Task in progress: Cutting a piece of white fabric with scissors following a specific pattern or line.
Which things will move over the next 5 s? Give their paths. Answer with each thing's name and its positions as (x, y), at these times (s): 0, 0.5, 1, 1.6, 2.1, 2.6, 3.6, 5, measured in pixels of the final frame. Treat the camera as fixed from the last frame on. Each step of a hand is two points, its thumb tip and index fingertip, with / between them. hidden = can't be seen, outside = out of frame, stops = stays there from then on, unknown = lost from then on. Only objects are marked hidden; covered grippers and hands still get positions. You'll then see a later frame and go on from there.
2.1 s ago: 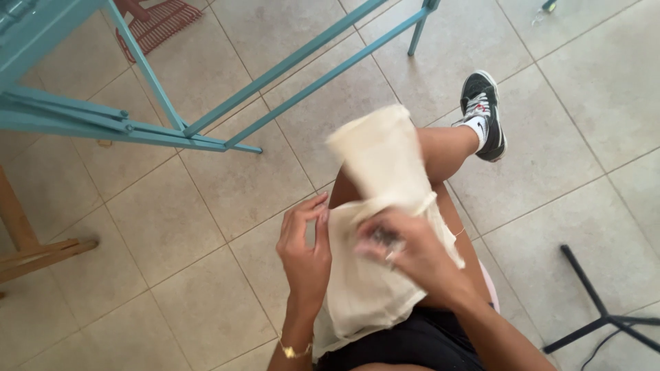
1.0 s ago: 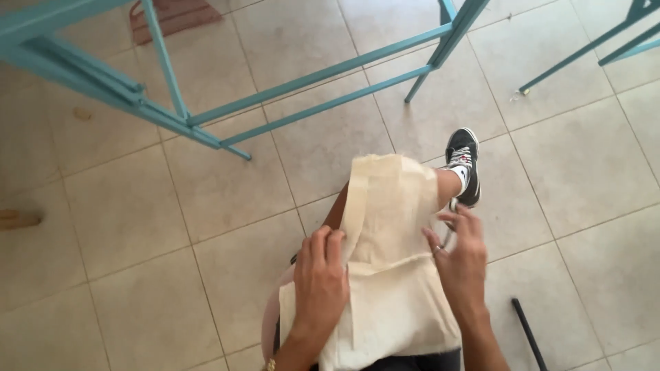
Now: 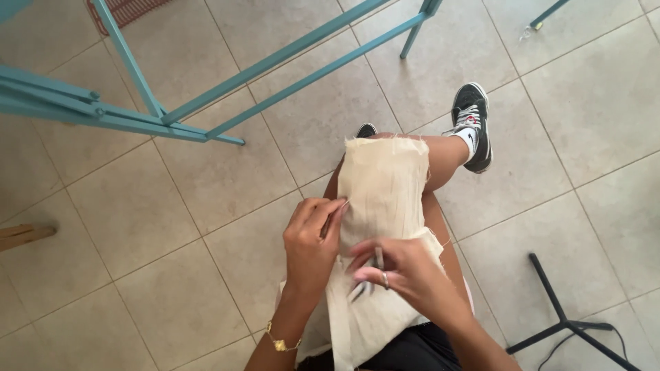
small metal scissors: (377, 270) (353, 243) (352, 245) (357, 245) (360, 251) (365, 251) (378, 195) (436, 219)
cream fabric panel with centre seam: (379, 242) (386, 233) (387, 234) (392, 241) (392, 244) (394, 249) (369, 248) (405, 296)
left hand: (343, 206)/(344, 201) (338, 216)/(341, 216) (337, 223)/(340, 222) (336, 232)/(338, 233) (336, 246)/(338, 244) (336, 252)/(339, 250) (320, 171)/(319, 169) (372, 258)/(360, 239)
right hand: (351, 278)/(356, 261) (341, 256)/(341, 262) (336, 258)/(345, 265) (340, 260)/(344, 267) (344, 265)/(345, 270) (350, 276)/(346, 277) (358, 195)/(358, 162) (394, 225)/(395, 217)

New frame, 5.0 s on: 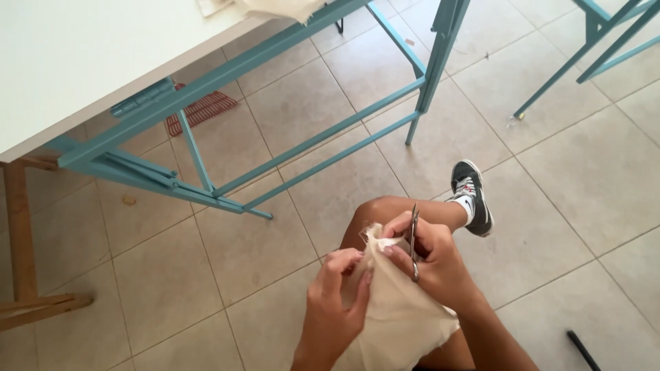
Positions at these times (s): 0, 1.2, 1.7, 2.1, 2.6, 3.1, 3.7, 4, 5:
small metal scissors: (415, 242) outside (387, 343) (396, 338) (460, 361) (411, 245) (414, 287) (412, 283) (393, 336)
cream fabric panel with centre seam: (397, 304) (390, 324) (379, 297) (386, 295) (376, 295) (371, 306) (378, 305) (379, 304) (395, 274)
left hand: (371, 276)/(360, 258) (362, 321)/(364, 310) (356, 317)/(361, 316) (366, 315)/(370, 317) (344, 320)/(355, 319) (321, 323)/(327, 315) (364, 292)/(354, 295) (362, 286)/(356, 286) (359, 304)/(364, 300)
right hand: (384, 246)/(386, 243) outside outside/(377, 369) (368, 369)/(388, 367) outside/(424, 355) (371, 271)/(389, 245) (371, 290)/(387, 276) (377, 285)/(386, 271) outside

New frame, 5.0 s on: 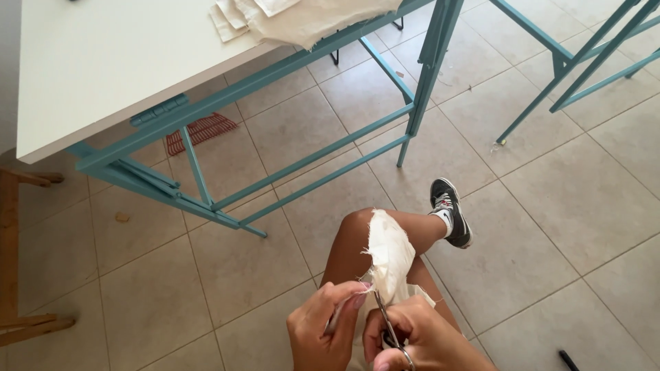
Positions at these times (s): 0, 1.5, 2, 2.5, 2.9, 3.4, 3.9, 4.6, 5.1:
small metal scissors: (389, 325) (416, 252) (568, 135) (588, 247) (512, 350) (457, 285) outside (416, 278) outside
cream fabric panel with centre seam: (390, 266) (357, 294) (409, 274) (324, 271) (371, 316) (364, 322) outside outside outside
cream fabric panel with patch pocket: (297, 366) (297, 366) (297, 366) (297, 366) (297, 366) (297, 366) (297, 366) (351, 340) (464, 348)
left hand: (357, 293)/(362, 290) (334, 265)/(334, 258) (313, 274)/(322, 278) (197, 349)/(214, 352) outside (301, 304)/(304, 294) (280, 334)/(292, 349) outside outside
right hand: (370, 364)/(380, 361) (376, 275)/(386, 246) (464, 129)/(500, 127) (533, 229)/(531, 233) (492, 339)/(488, 350) (436, 285)/(438, 271) (506, 347)/(515, 347) (392, 293)/(403, 277) (606, 274)/(648, 297)

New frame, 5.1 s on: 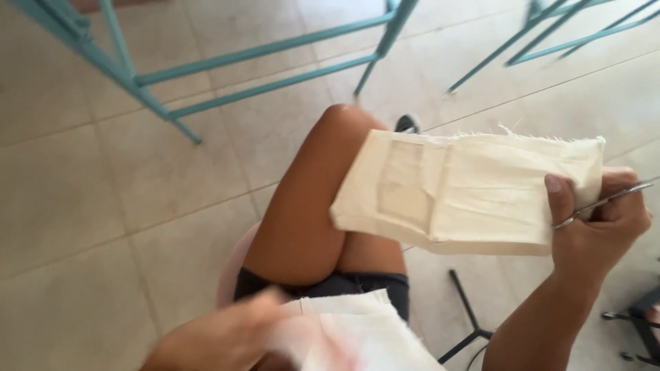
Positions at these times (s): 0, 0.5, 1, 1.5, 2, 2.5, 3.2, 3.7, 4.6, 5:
small metal scissors: (601, 204) outside outside (415, 274) (392, 186) (411, 218) (327, 203) (324, 209) (321, 212) (323, 216)
cream fabric panel with centre seam: (356, 335) (321, 229) (364, 242) stops
cream fabric panel with patch pocket: (464, 194) outside outside (353, 189) (347, 177) (366, 167) (368, 153) (368, 159) (364, 164) (365, 165)
left hand: (328, 287)/(367, 283) (247, 186)/(238, 159) (394, 258)/(401, 219) (269, 77)/(274, 79) (318, 203)/(286, 172) (325, 195)/(336, 154) (323, 172)/(325, 167) (322, 174)/(325, 170) (320, 178)/(323, 176) (318, 176)/(317, 176)
right hand: (553, 173)/(577, 193) outside outside (410, 258)/(418, 252) (371, 181)/(383, 170) (394, 212)/(411, 202) (311, 209)/(313, 223) (310, 215)/(308, 225) stops

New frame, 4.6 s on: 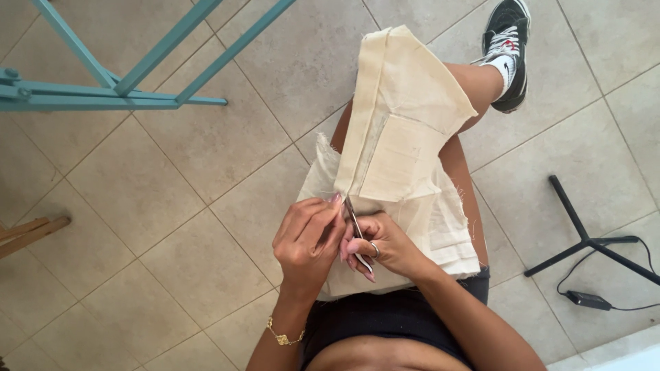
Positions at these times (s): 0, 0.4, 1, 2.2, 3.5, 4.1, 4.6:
small metal scissors: (357, 229) (361, 230) (351, 228) (347, 228) (337, 220) (344, 219) (341, 224)
left hand: (341, 202)/(342, 204) (337, 202)/(336, 203) (333, 198)/(334, 199) (331, 198)/(328, 198) (322, 191)/(319, 187) (315, 197)/(313, 194) (319, 200)/(317, 195)
right hand: (345, 247)/(345, 254) (342, 239)/(345, 247) (333, 246)/(337, 255) (330, 247)/(334, 255) (320, 236)/(320, 242) (323, 235)/(327, 240) (321, 244)/(324, 250)

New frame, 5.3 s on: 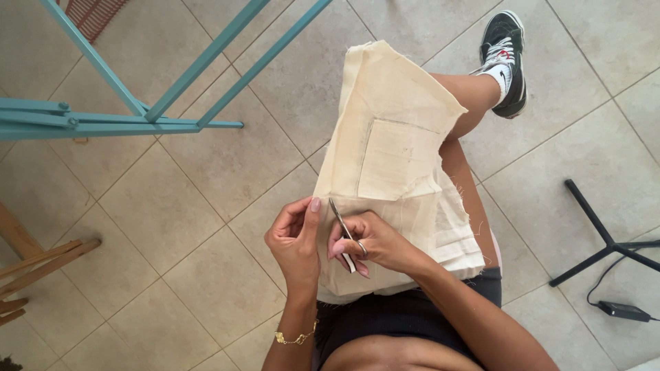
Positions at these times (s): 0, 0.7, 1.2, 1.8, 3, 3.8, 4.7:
small metal scissors: (343, 227) (344, 229) (376, 189) (372, 191) (496, 88) outside (399, 275)
cream fabric panel with patch pocket: (384, 185) (381, 185) (383, 176) (375, 181) (374, 184) (313, 205) (393, 185)
left hand: (316, 200)/(317, 197) (314, 200)/(318, 195) (323, 172)/(331, 172) (340, 55)/(341, 56) (279, 59)/(298, 66) outside/(7, 51) (348, 297)/(343, 288)
right hand: (328, 251)/(331, 254) (330, 256)/(334, 255) (352, 186)/(356, 189) (348, 189)/(353, 191) (458, 98)/(460, 102) outside (387, 277)/(371, 269)

